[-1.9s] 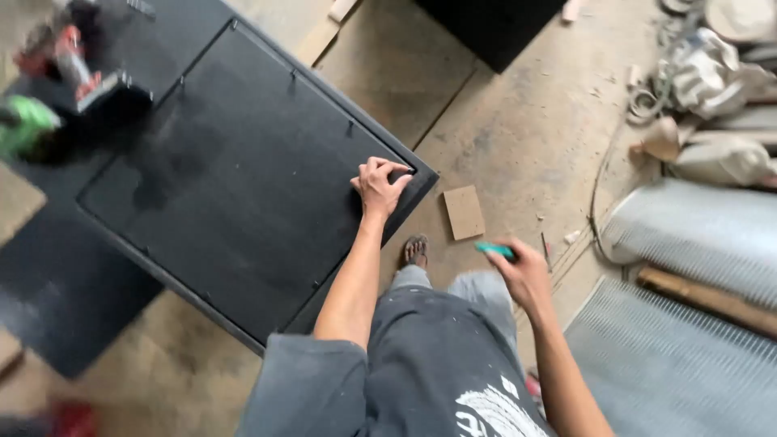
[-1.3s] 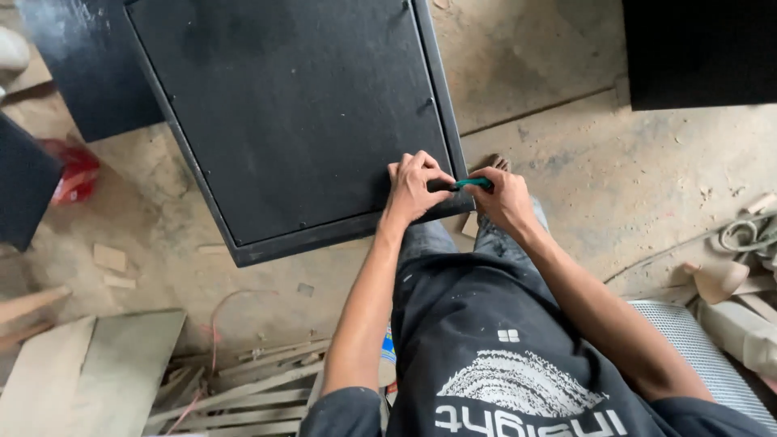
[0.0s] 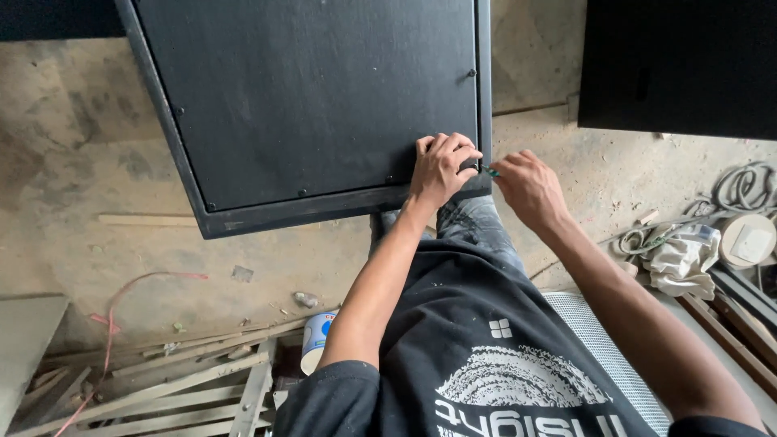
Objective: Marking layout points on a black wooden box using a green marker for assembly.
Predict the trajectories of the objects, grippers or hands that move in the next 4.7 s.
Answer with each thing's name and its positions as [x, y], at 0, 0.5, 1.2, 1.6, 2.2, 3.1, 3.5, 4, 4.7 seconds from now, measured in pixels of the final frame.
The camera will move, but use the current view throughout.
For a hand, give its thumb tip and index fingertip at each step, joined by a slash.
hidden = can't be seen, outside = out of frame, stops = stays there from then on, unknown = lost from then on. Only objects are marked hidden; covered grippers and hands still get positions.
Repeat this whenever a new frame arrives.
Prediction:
green-handled hand tool (marker or hex key): [493, 172] [492, 169] [473, 159] [491, 167] [483, 167] [481, 156] [451, 165] [488, 150] [463, 178]
left hand: [476, 173]/[474, 161] [476, 171]/[473, 164] [478, 172]/[469, 163] [484, 172]/[477, 164] [477, 166]/[474, 162] [441, 170]/[438, 148] [460, 164]/[461, 159] [465, 174]/[459, 146] [469, 165]/[466, 164]
right hand: [496, 181]/[494, 175] [498, 168]/[499, 161] [484, 170]/[483, 169] [492, 139]/[499, 131] [487, 149]/[496, 143] [479, 170]/[480, 168] [462, 145]/[477, 174] [474, 167]/[485, 171] [466, 161]/[491, 187]

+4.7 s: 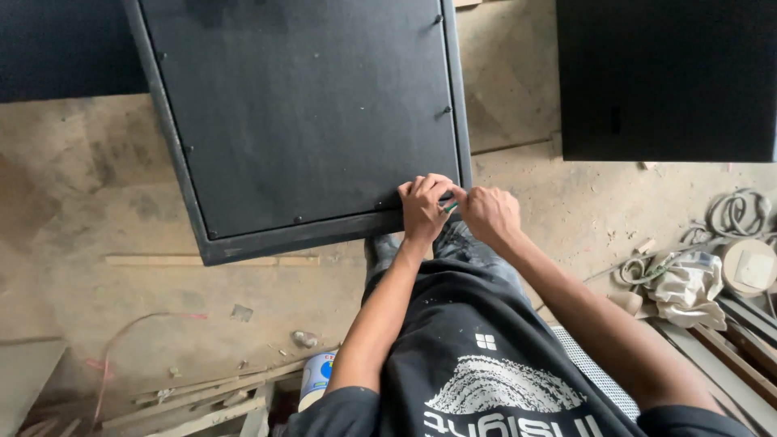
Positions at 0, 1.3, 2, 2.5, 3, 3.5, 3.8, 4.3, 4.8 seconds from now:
green-handled hand tool (marker or hex key): [452, 208] hidden [461, 207] [465, 196] [472, 192] [477, 205] [472, 210] hidden hidden
left hand: [457, 196]/[454, 194] [336, 166]/[311, 147] stops

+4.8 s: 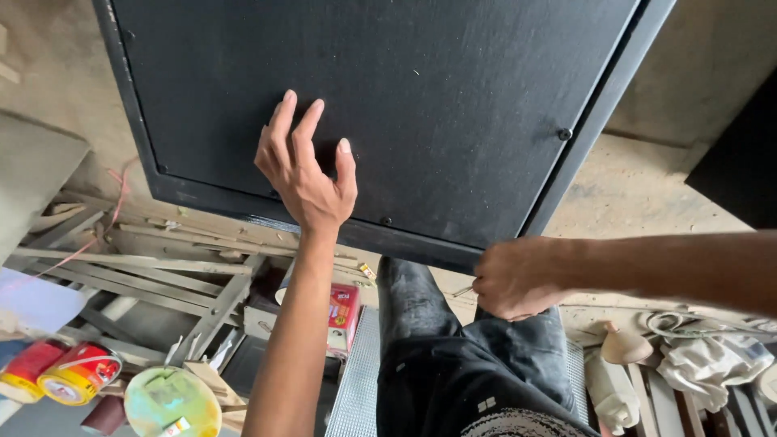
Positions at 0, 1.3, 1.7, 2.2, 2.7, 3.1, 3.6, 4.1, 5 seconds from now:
green-handled hand tool (marker or hex key): hidden [473, 246] [499, 226] [536, 206] [592, 175] [618, 97] [614, 94] [603, 111] [604, 71]
left hand: [344, 140]/[322, 104] [355, 132]/[327, 90] [349, 133]/[322, 90] [496, 253]/[512, 265] [502, 195]/[485, 166] [565, 132]/[548, 124] [571, 124]/[556, 130] [571, 133]/[553, 115] [466, 188]/[439, 175]
right hand: [519, 307]/[513, 292] [457, 239]/[477, 247] [482, 213]/[497, 227] [502, 318]/[492, 292] [571, 196]/[605, 205] [604, 121]/[617, 126] [611, 115]/[626, 107] [618, 93]/[613, 85] [598, 50]/[635, 40]

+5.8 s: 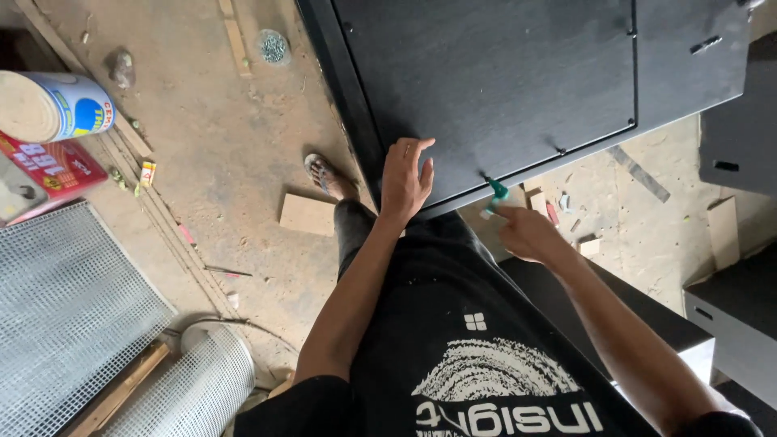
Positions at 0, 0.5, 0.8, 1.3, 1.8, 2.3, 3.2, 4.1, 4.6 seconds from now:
green-handled hand tool (marker or hex key): [499, 191] [506, 191] [502, 202] [493, 186] [500, 181] [490, 213] hidden hidden [489, 195]
left hand: [427, 164]/[433, 143] [429, 164]/[433, 144] [428, 163]/[434, 144] [429, 164]/[433, 144] [428, 166]/[434, 144] [430, 162]/[435, 141] [441, 148]/[437, 138] [435, 148]/[434, 142] [433, 142]/[437, 139]
right hand: [499, 224]/[493, 205] [524, 210]/[517, 189] [515, 220]/[509, 201] [488, 210]/[477, 190] [504, 190]/[490, 174] [484, 190]/[504, 172] [470, 202]/[490, 190] [493, 183]/[484, 178] [493, 197]/[493, 180]

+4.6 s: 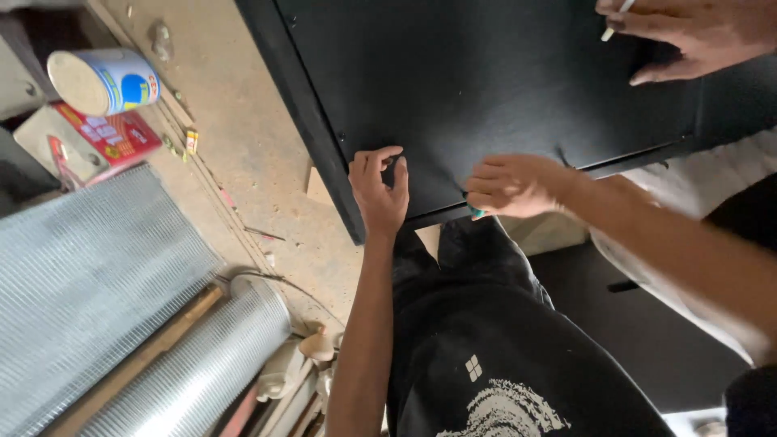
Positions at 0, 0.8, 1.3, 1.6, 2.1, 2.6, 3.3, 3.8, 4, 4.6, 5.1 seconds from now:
green-handled hand tool (marker or hex key): [476, 212] [471, 213] [568, 223] [561, 207] [494, 204] [486, 199] [485, 203] [514, 214] [612, 207] [608, 177] [578, 179]
left hand: [397, 156]/[400, 153] [417, 195]/[422, 170] [467, 193]/[455, 127] [459, 202]/[461, 127] [459, 203]/[463, 125] [463, 200]/[462, 123] [464, 198]/[458, 127] [460, 197]/[459, 130] [467, 191]/[458, 126] [562, 171]/[560, 160] [563, 170]/[559, 162]
right hand: [478, 216]/[484, 194] [464, 200]/[475, 215] [559, 211]/[556, 224] [546, 204]/[553, 201] [482, 207]/[497, 207] [482, 205]/[494, 196] [474, 208]/[497, 198] [503, 195]/[512, 220] [598, 184]/[589, 206] [592, 165]/[591, 193] [566, 174]/[593, 170]

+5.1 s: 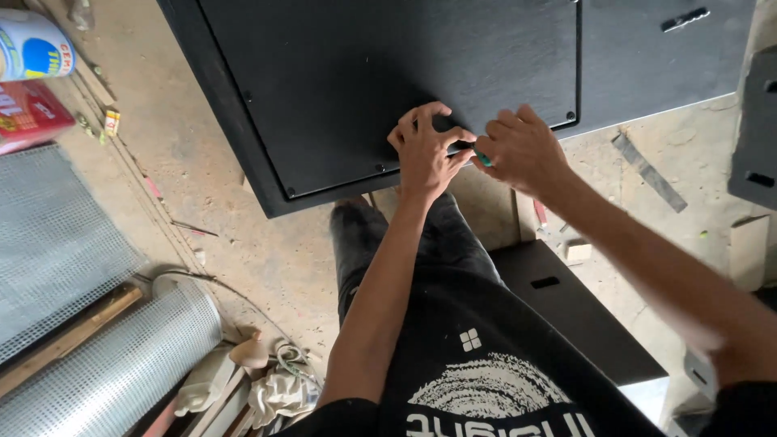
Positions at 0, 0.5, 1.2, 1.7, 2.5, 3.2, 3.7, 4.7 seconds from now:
green-handled hand tool (marker or hex key): [482, 158] [489, 159] [484, 160] [478, 123] [473, 146] [480, 154] [476, 107] hidden
left hand: [471, 150]/[466, 141] [399, 121]/[396, 94] [352, 103]/[339, 86] [353, 102]/[340, 84] [350, 93]/[338, 82] [353, 97]/[343, 84] [352, 90]/[340, 76] [351, 82]/[340, 79]
right hand: [471, 152]/[495, 150] [485, 197]/[504, 169] [501, 189]/[499, 147] [480, 133]/[484, 119] [446, 179]/[456, 167] [447, 184]/[465, 186] [445, 120]/[470, 135] unknown

